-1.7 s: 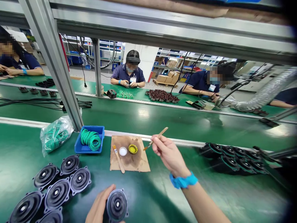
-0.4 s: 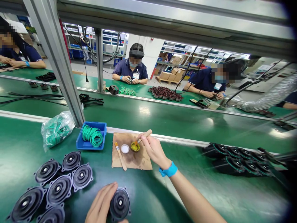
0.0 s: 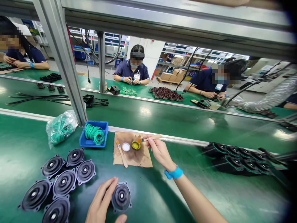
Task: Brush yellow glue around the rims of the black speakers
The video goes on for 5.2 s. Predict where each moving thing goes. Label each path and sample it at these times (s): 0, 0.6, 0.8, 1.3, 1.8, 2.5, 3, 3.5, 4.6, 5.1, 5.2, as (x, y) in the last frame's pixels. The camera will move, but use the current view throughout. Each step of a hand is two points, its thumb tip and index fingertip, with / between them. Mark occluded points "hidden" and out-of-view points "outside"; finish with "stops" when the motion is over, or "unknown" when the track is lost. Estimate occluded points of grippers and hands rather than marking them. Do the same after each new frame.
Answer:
wooden-handled glue brush: (148, 139) (163, 145) (155, 176) (145, 187) (144, 176) (147, 191) (143, 216) outside (145, 195) (190, 172) (208, 164)
round black speaker: (122, 197) (121, 196) (121, 197) (121, 197) (123, 201) (126, 205) (124, 206) (124, 204) (129, 204) (172, 181) (188, 173)
left hand: (119, 208)/(116, 181) (120, 209)/(114, 182) (123, 212)/(114, 183) (123, 210)/(115, 183) (118, 214)/(114, 183) (127, 214)/(116, 189) (120, 212)/(121, 194) (118, 208)/(115, 189) (122, 214)/(117, 178) unknown
right hand: (149, 137)/(146, 146) (165, 143)/(158, 144) (160, 166)/(153, 173) (148, 179)/(142, 188) (145, 172)/(138, 178) (144, 195)/(140, 199) (140, 219)/(136, 221) outside outside/(137, 209) (172, 182)/(179, 178) (187, 168)/(195, 165)

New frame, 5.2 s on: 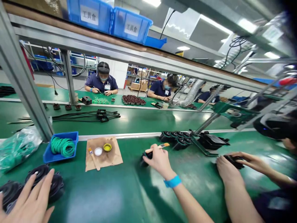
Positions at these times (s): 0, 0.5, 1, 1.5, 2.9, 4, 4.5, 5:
wooden-handled glue brush: (157, 147) (167, 130) (118, 136) (64, 141) (98, 172) (104, 208) (115, 175) (114, 180)
round black speaker: (147, 159) (158, 138) (152, 140) stops
round black speaker: (53, 185) (59, 194) (81, 197) (92, 197) (87, 198) (85, 198) (88, 197) (89, 197)
right hand: (146, 156)/(150, 151) (154, 132)/(160, 131) (119, 134)/(111, 136) (64, 147)/(66, 148) (88, 184)/(86, 183) (100, 213)/(98, 222) (116, 175)/(103, 170) (108, 185)/(102, 188)

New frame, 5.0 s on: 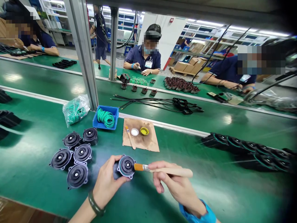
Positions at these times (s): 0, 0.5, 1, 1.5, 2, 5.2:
wooden-handled glue brush: (162, 170) (154, 170) (154, 161) (155, 167) (166, 167) (268, 149)
round black speaker: (126, 167) (126, 166) (127, 167) (130, 175) (133, 177) (263, 145)
green rubber ring: (127, 166) (127, 166) (128, 167) (131, 176) (135, 177) hidden
left hand: (126, 177)/(123, 160) (126, 177)/(123, 161) (126, 179)/(123, 163) (129, 182)/(129, 167) (129, 179)/(130, 170) unknown
right hand: (157, 172)/(146, 170) (148, 170)/(144, 179) (146, 161)/(146, 174) (147, 169)/(142, 169) (152, 168)/(149, 175) (238, 140)/(250, 144)

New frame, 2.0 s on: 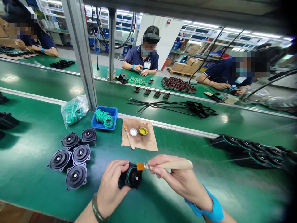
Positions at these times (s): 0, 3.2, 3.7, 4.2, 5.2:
wooden-handled glue brush: (164, 166) (262, 147) (164, 81) (154, 123) (156, 124)
round black speaker: (132, 177) (257, 143) (254, 139) hidden hidden
round black speaker: (76, 176) hidden hidden hidden (120, 172)
right hand: (151, 168)/(148, 175) (233, 139)/(245, 142) (159, 75)/(150, 86) (151, 122)/(151, 129) (153, 122)/(153, 130)

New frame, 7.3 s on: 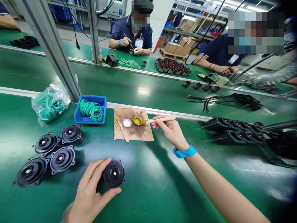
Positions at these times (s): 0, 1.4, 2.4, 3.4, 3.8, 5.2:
wooden-handled glue brush: (158, 120) (157, 128) (148, 174) (130, 171) (126, 175) (134, 190)
round black speaker: (114, 174) (115, 175) (115, 175) (115, 173) (115, 171) (117, 168)
green rubber ring: hidden hidden (116, 178) (116, 178) (115, 176) (117, 172)
left hand: (118, 183)/(110, 161) (90, 139)/(94, 136) (117, 194)/(115, 177) unknown
right hand: (156, 119)/(153, 121) (160, 126)/(156, 127) (143, 178)/(141, 172) (125, 194)/(130, 185) (129, 194)/(125, 192) (132, 193)/(128, 199)

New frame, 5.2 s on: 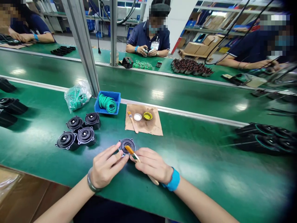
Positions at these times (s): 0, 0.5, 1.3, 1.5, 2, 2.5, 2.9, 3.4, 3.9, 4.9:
wooden-handled glue brush: (141, 164) (169, 141) (157, 141) (159, 139) (159, 142) (161, 144) (151, 149) (132, 166) (193, 151) (158, 145)
round black speaker: (127, 149) (129, 146) (129, 148) (129, 150) (131, 157) (130, 155) (129, 155) (127, 153) (129, 153) (148, 152)
green rubber ring: (127, 149) (129, 146) (129, 147) (130, 149) (132, 155) (133, 154) (132, 153) (130, 150) (129, 151) (151, 152)
left hand: (122, 159)/(128, 158) (132, 156)/(126, 138) (133, 157)/(128, 139) (132, 159)/(128, 139) (133, 164)/(133, 143) (132, 158)/(128, 146) (127, 155)/(128, 146) (129, 157)/(125, 145) (131, 164)/(128, 142) unknown
right hand: (139, 165)/(135, 169) (169, 138)/(162, 145) (153, 137)/(150, 147) (153, 137)/(150, 146) (149, 145)/(148, 151) (146, 144)/(145, 150) (135, 148)/(138, 154) (130, 182)/(134, 183) (184, 154)/(170, 153) (147, 160)/(153, 145)

